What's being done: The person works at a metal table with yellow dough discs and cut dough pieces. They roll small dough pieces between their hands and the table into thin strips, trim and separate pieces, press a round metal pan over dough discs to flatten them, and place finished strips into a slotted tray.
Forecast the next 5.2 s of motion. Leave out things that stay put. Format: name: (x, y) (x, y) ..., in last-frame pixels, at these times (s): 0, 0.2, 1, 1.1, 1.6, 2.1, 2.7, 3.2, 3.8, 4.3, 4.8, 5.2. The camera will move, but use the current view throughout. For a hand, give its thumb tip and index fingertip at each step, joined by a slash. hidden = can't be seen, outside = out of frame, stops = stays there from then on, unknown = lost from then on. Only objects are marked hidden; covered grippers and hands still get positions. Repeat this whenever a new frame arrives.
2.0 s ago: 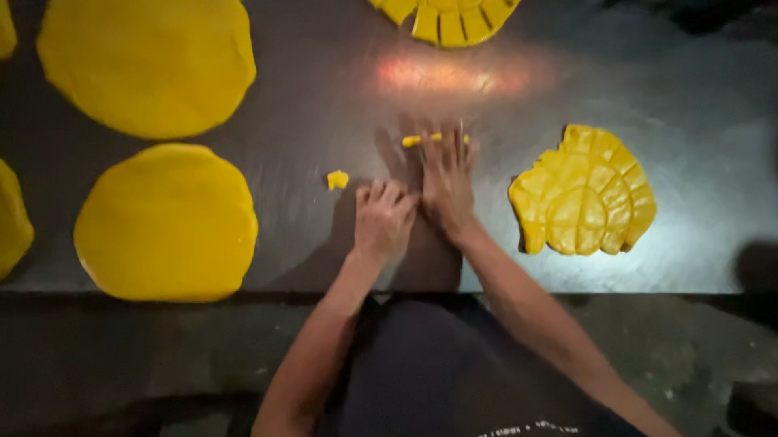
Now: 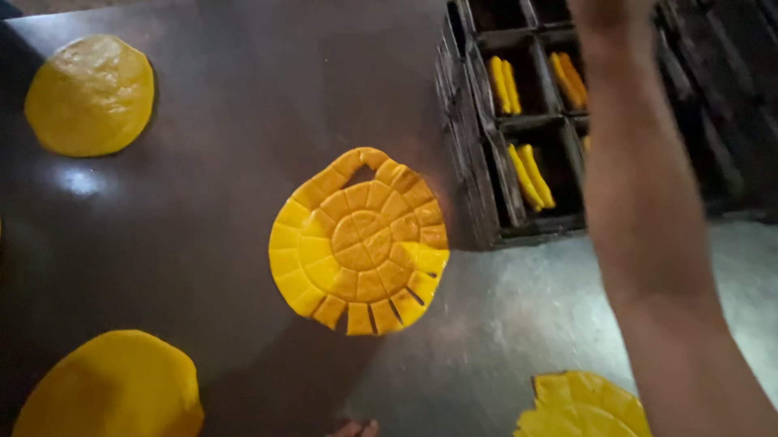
torn scored dough sheet: (581, 410) (581, 410) (581, 410) (581, 410) (572, 398) (557, 389) (523, 398) (535, 400) outside stops
left hand: (378, 436)/(367, 411) (377, 424)/(367, 401) outside outside outside outside outside/(633, 416) outside/(675, 433) outside outside outside outside

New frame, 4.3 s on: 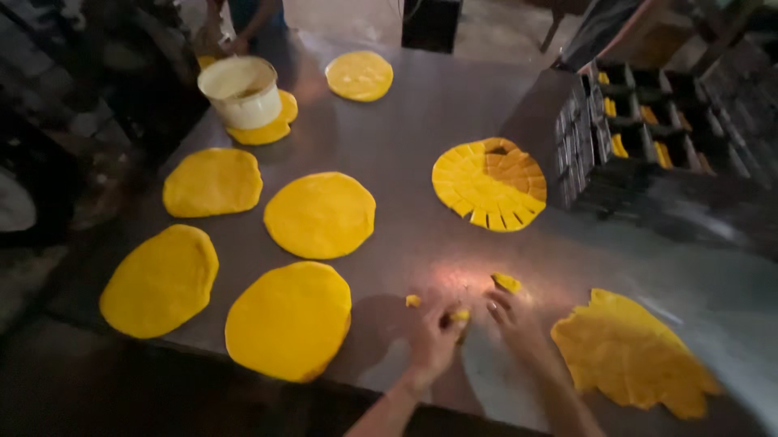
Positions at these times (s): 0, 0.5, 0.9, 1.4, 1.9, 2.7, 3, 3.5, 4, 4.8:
dough piece / strip: (458, 316) (504, 315) (503, 318) (478, 367) (503, 388) (473, 364) (465, 294) stops
dough piece / strip: (506, 283) (506, 283) (506, 283) (506, 283) (506, 283) (506, 283) (506, 283) (504, 314) (500, 327) (501, 369)
left hand: (460, 318)/(455, 307) (494, 314)/(494, 310) (496, 364)/(507, 351) (469, 405)/(483, 374) (457, 395)/(457, 382) (459, 373)/(458, 363) (442, 303)/(439, 298) (498, 323)/(490, 315) (498, 324)/(491, 319) (467, 404)/(484, 360)
right hand: (492, 301)/(490, 293) (512, 318)/(507, 324) (532, 345)/(537, 330) (484, 419)/(482, 381) (462, 358)/(455, 337) (486, 373)/(484, 356) (481, 312)/(483, 302) (503, 323)/(504, 319) (513, 332)/(507, 338) (485, 392)/(478, 366)

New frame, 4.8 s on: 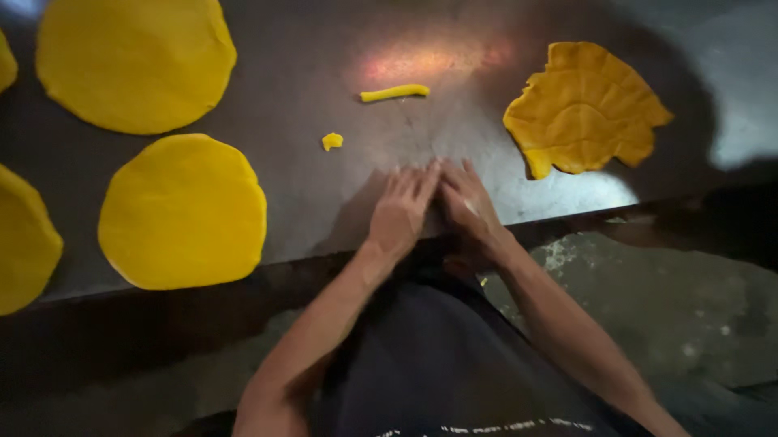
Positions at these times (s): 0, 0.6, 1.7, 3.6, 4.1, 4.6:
torn scored dough sheet: (583, 109) (583, 109) (583, 109) (583, 109) (583, 109) (600, 114)
dough piece / strip: (452, 178) (458, 201) (405, 108) hidden hidden hidden
left hand: (424, 213)/(432, 167) (406, 220)/(406, 206) (378, 125)/(374, 119) (408, 154)/(393, 123) (470, 151)/(474, 126) (510, 192)/(523, 179)
right hand: (439, 195)/(428, 173) (404, 179)/(392, 153) (440, 122)/(432, 107) outside (642, 148)/(656, 138) (570, 190)/(576, 179)

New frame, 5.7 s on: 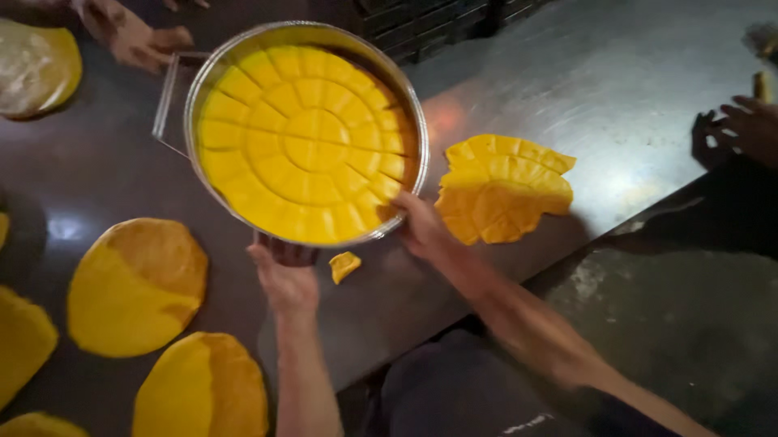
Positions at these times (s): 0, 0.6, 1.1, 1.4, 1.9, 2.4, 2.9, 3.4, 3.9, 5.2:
round metal pan: (305, 134) (474, 104) (616, 83) (621, 106) (643, 95) (608, 53) (559, 76) (373, 85) (194, 178) hidden
scored dough disc: (304, 142) (475, 122) (557, 149) (591, 159) (631, 173) (601, 129) stops
left hand: (257, 245)/(266, 220) (426, 201)/(397, 163) (602, 135)/(623, 95) (610, 162)/(635, 139) (606, 144)/(632, 117) (598, 84)/(615, 26) (551, 131)/(565, 85) (373, 191)/(325, 176) (186, 293)/(186, 261) (430, 242)/(420, 226)
right hand: (398, 198)/(388, 193) (491, 180)/(524, 128) (608, 106)/(603, 100) (621, 168)/(613, 155) (619, 180)/(619, 164) (633, 179)/(650, 168) (507, 107)/(496, 92) (422, 157)/(403, 122) (506, 236)/(504, 224) (503, 220)/(501, 208)

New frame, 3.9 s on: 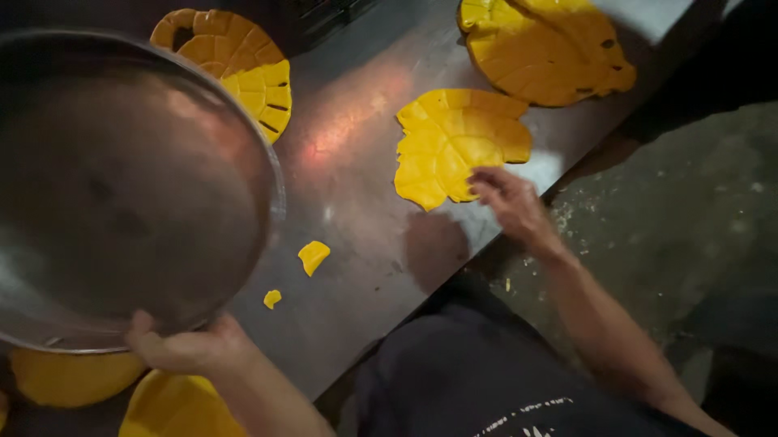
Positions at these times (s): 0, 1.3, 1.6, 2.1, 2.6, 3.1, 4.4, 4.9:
long flat dough piece: hidden hidden hidden hidden (391, 240) (335, 263) (321, 184) (321, 184)
dough piece / strip: hidden hidden hidden hidden hidden hidden (391, 195) (383, 225)
left hand: (143, 322)/(136, 286) (402, 211)/(389, 197) (418, 180)/(402, 173) (428, 190)/(418, 191) (395, 240)/(403, 248) (336, 244)/(323, 251) (346, 225)/(344, 219) (383, 263)/(357, 241)
right hand: (478, 189)/(473, 178) (472, 173)/(468, 162) (454, 169)/(452, 154) (426, 160)/(405, 154) (415, 173)/(399, 159) (386, 285)/(390, 283) (380, 164)/(382, 151) (402, 240)/(391, 213)

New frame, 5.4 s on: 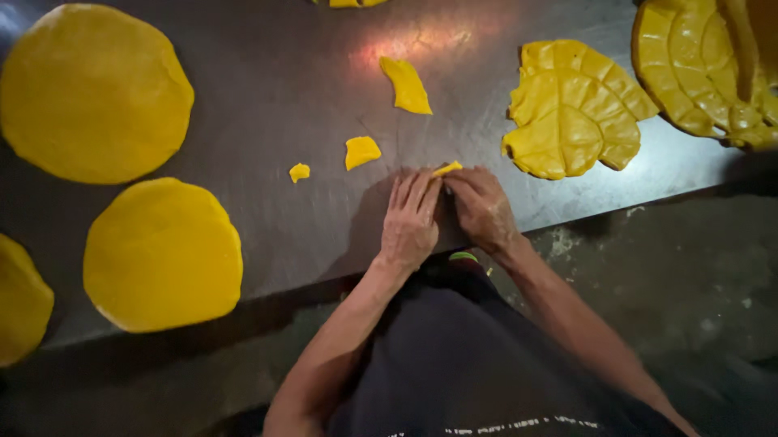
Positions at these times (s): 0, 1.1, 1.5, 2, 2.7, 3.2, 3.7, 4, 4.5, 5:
small dough wedge: (361, 152) (361, 152) (361, 152) (318, 199) (354, 184) (397, 178) (388, 163) (394, 135) (381, 136) hidden
dough piece / strip: (446, 170) (426, 181) (446, 135) (465, 129) stops
left hand: (430, 217)/(436, 183) (420, 195)/(419, 185) (421, 158)/(420, 138) (306, 195)/(307, 189) (337, 155)/(350, 173) (416, 211)/(405, 190) (387, 175)/(381, 180) (387, 140)/(387, 135) (367, 113)/(360, 109) (370, 195)/(368, 158)
right hand: (455, 203)/(447, 187) (440, 183)/(428, 163) (477, 135)/(468, 123) (331, 140)/(324, 130) (364, 188)/(363, 184) (404, 108)/(401, 101) (410, 119)/(395, 136) (399, 139)/(403, 118) (426, 113)/(401, 120) (391, 183)/(372, 171)

